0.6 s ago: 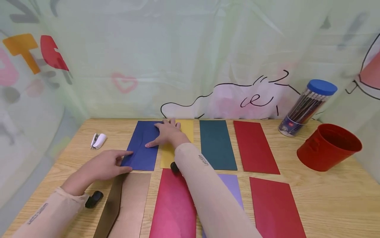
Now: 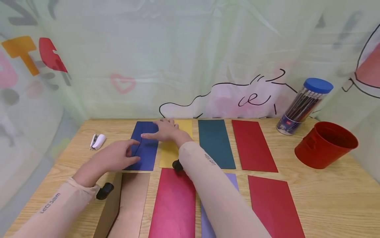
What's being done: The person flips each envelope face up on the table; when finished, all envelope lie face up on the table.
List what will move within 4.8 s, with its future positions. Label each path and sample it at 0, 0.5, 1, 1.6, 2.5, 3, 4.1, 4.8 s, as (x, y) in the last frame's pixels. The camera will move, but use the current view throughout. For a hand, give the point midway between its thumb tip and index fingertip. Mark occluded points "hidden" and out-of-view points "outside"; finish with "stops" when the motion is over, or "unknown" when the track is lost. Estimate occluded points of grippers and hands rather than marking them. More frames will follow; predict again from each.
yellow envelope: (173, 145) (173, 145) (173, 145) (173, 145) (181, 144) (181, 139) (176, 137) (180, 142)
left hand: (148, 152) (180, 167) (183, 185) (181, 157) (184, 163) (178, 161) (180, 145) (180, 157)
right hand: (157, 129) (182, 126) (194, 129) (196, 131) (196, 131) (196, 131) (191, 113) (192, 127)

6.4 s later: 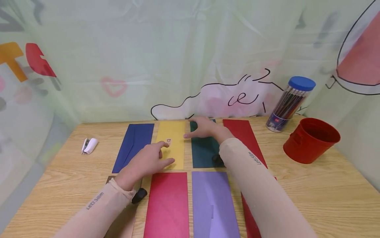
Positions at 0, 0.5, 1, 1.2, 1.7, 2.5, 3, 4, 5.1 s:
dark green envelope: (207, 144) (207, 144) (207, 144) (207, 144) (207, 144) (207, 139) (204, 132) (203, 140) (205, 145)
left hand: (180, 154) (197, 151) (207, 156) (209, 158) (210, 161) (207, 159) (211, 146) (205, 153) (208, 156)
right hand: (195, 128) (217, 127) (218, 131) (219, 131) (219, 131) (219, 130) (217, 111) (216, 126) (214, 128)

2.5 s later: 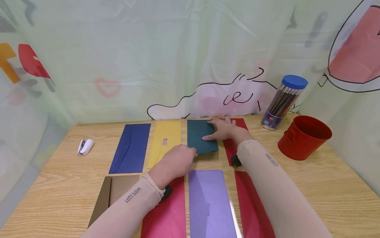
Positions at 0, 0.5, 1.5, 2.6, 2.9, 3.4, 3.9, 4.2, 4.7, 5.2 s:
dark green envelope: (202, 138) (200, 131) (199, 139) (201, 144) stops
left hand: (203, 158) (207, 145) (201, 152) (204, 154) (214, 148) (236, 153) (245, 160) (245, 162) (247, 162) (245, 167)
right hand: (215, 129) (212, 110) (212, 125) (210, 127) (221, 126) (241, 129) (245, 126) (247, 128) stops

